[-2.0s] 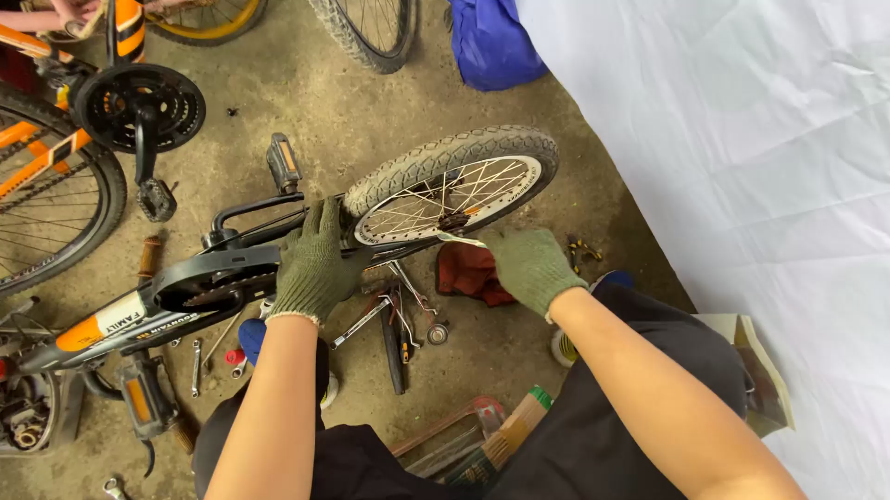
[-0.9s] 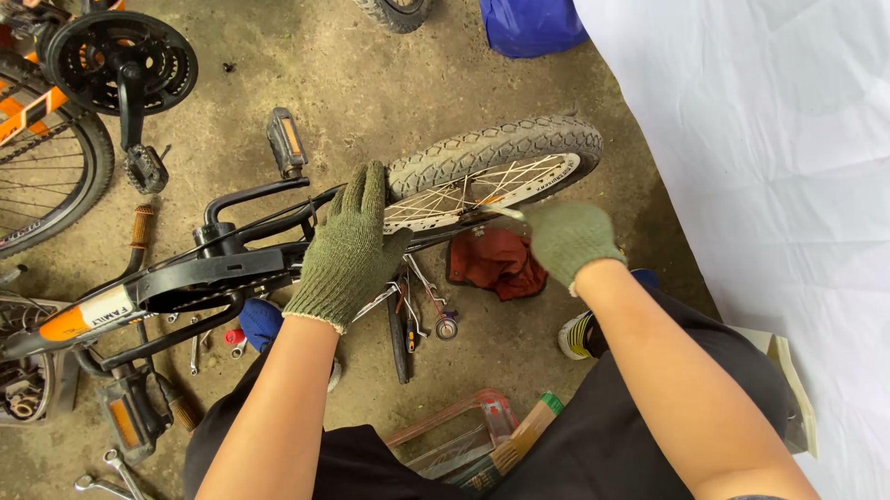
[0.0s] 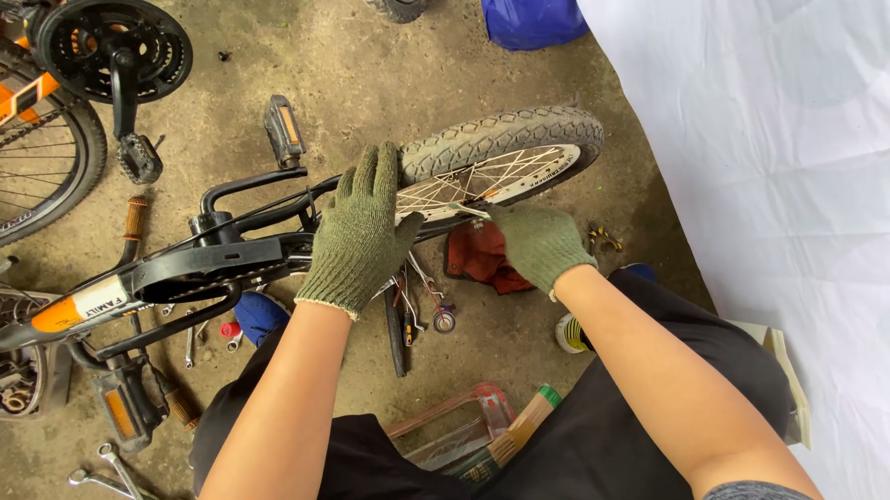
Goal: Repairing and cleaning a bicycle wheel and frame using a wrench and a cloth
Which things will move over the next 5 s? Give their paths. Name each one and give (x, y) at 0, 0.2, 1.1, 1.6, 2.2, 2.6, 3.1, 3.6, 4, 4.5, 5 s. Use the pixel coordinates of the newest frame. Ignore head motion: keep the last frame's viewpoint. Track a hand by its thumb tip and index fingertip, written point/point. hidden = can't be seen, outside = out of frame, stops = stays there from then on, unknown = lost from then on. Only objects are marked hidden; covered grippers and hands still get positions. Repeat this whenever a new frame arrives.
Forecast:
white and green toothbrush: (476, 212) (492, 210) (486, 212) (483, 209) (499, 209) (507, 209) (487, 218) (481, 219) (534, 205) (518, 204) (498, 216)
right hand: (510, 228)/(501, 218) (529, 226)/(524, 219) (525, 223)/(502, 217) (519, 228)/(513, 220) (533, 221)/(529, 215) (539, 227)/(541, 232) (520, 224)/(519, 221) (512, 225)/(505, 214) (553, 221)/(545, 218) (552, 217)/(542, 214) (533, 222)/(526, 222)

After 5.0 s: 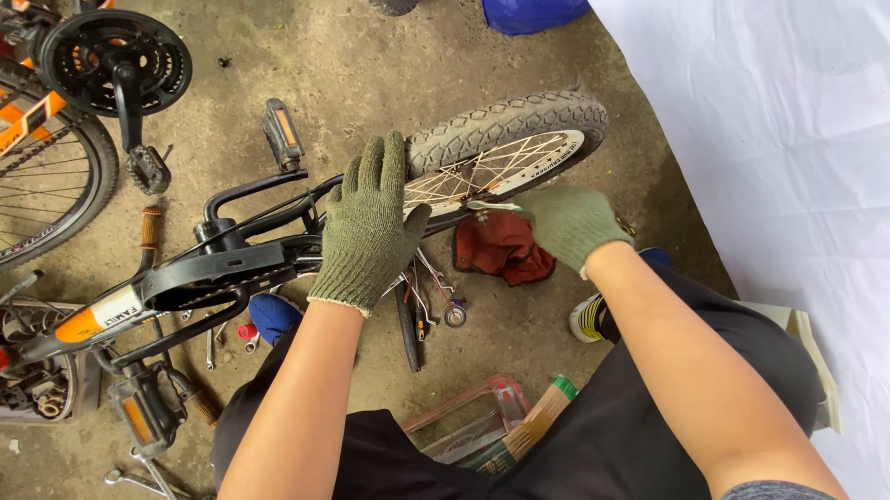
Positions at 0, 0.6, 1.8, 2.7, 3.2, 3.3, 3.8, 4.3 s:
white and green toothbrush: (499, 206) (495, 204) (485, 205) (495, 201) (491, 201) (498, 203) (497, 204) (549, 199)
right hand: (535, 210)/(528, 210) (524, 206)/(528, 206) (516, 209)/(503, 200) (537, 211)/(533, 206) (551, 215)/(547, 213) (555, 215)/(551, 212) (531, 223)/(527, 222) (577, 208)/(578, 207)

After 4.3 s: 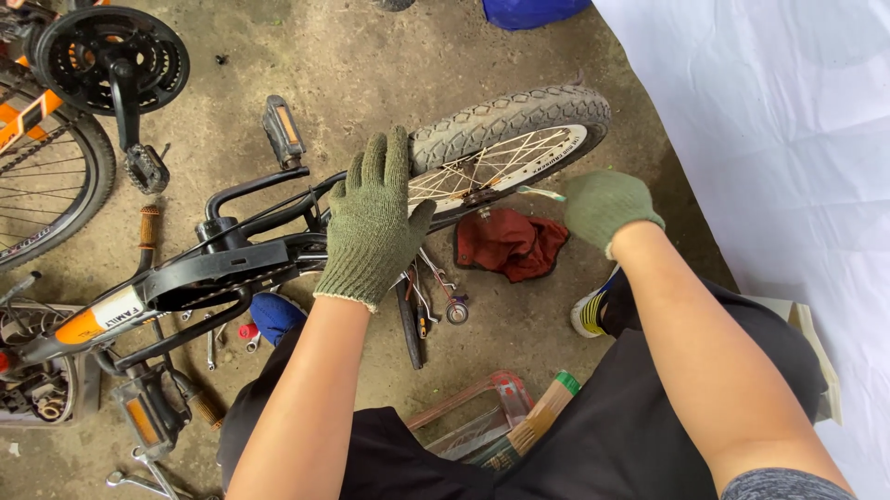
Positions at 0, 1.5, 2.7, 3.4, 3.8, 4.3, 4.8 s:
white and green toothbrush: (547, 194) (501, 199) (494, 201) (482, 198) (526, 187) (515, 191) (490, 200)
right hand: (575, 203)/(576, 203) (519, 205)/(523, 200) (529, 204)/(528, 194) (537, 210)/(534, 209) (562, 200)/(561, 198) (549, 208)/(551, 210) (520, 211)/(527, 211)

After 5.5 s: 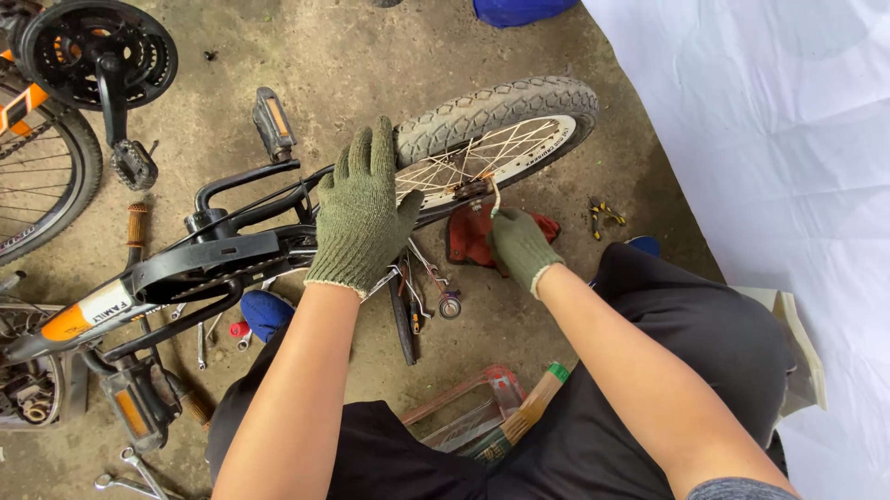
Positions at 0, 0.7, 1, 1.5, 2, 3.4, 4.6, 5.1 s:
white and green toothbrush: (496, 201) (494, 204) (496, 204) (466, 213) (497, 195) (514, 200) (510, 190) (518, 196)
right hand: (494, 234)/(494, 223) (485, 228)/(484, 226) (489, 225)/(490, 224) (470, 237)/(467, 229) (503, 220)/(506, 218) (498, 215)/(504, 198) (487, 216)/(487, 211) (520, 222)/(525, 211)

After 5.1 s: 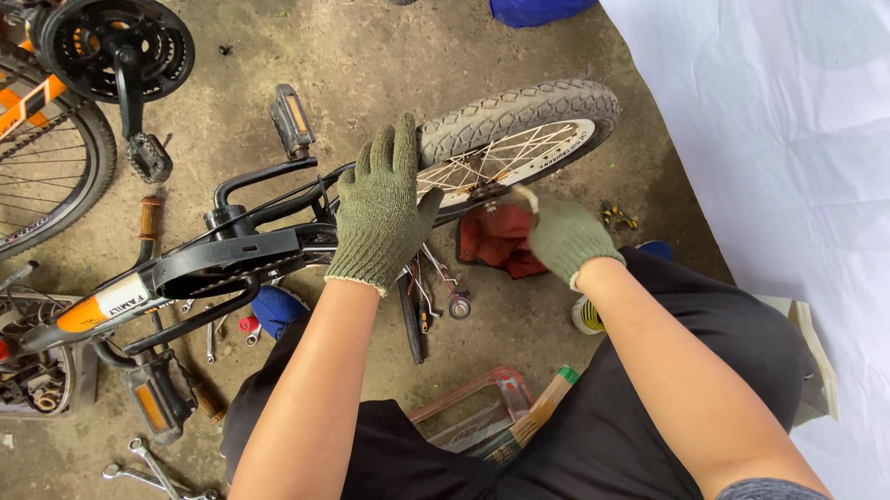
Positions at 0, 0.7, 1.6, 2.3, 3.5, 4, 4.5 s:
white and green toothbrush: (530, 199) (526, 191) (490, 202) (500, 203) (491, 223) (570, 144) (412, 236)
left hand: (436, 193)/(405, 116) (433, 196)/(404, 117) (433, 195)/(404, 114) (437, 196)/(407, 118) (428, 193)/(402, 121) (404, 230)/(384, 158) (399, 278)/(401, 241)
right hand: (532, 224)/(536, 213) (531, 216)/(526, 207) (518, 218)/(510, 208) (521, 202)/(512, 196) (512, 218)/(503, 215) (584, 170)/(591, 159) (421, 279)/(429, 276)

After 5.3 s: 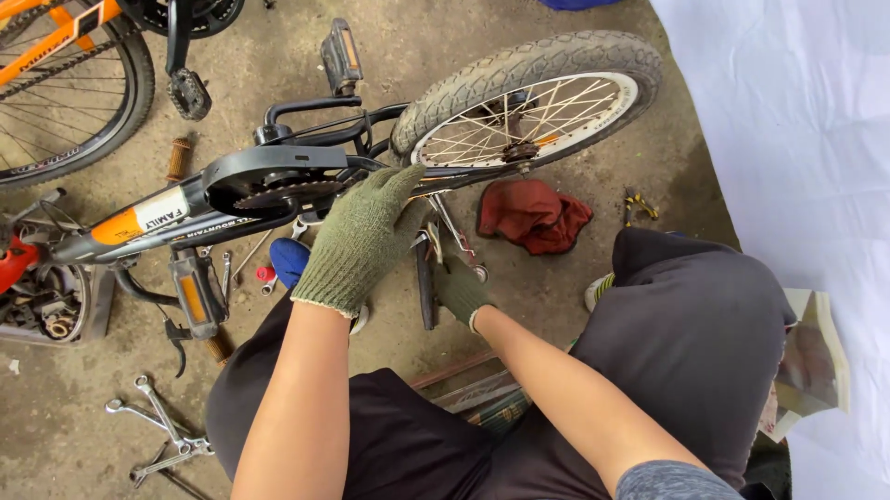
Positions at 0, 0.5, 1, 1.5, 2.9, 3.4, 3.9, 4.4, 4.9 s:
white and green toothbrush: (435, 243) (441, 263) (451, 268) stops
red cloth: (533, 215) (533, 215) (533, 215) (535, 210) (567, 209) (509, 201) (467, 192) (451, 221) (464, 217)
left hand: (424, 204)/(420, 170) (436, 203)/(440, 173) (436, 192)/(439, 167) (434, 197)/(430, 168) (486, 213)/(497, 194) (510, 204)/(516, 183) (456, 167)/(451, 153) (462, 176)/(458, 162) (399, 228)/(406, 202)
right hand: (433, 263)/(435, 269) (425, 262)/(433, 261) (480, 263)/(501, 238) (519, 232)/(552, 214) (610, 174)/(615, 164) (490, 244)/(510, 176) (455, 231)/(493, 145) (425, 216)/(466, 154) (531, 186)/(525, 156)

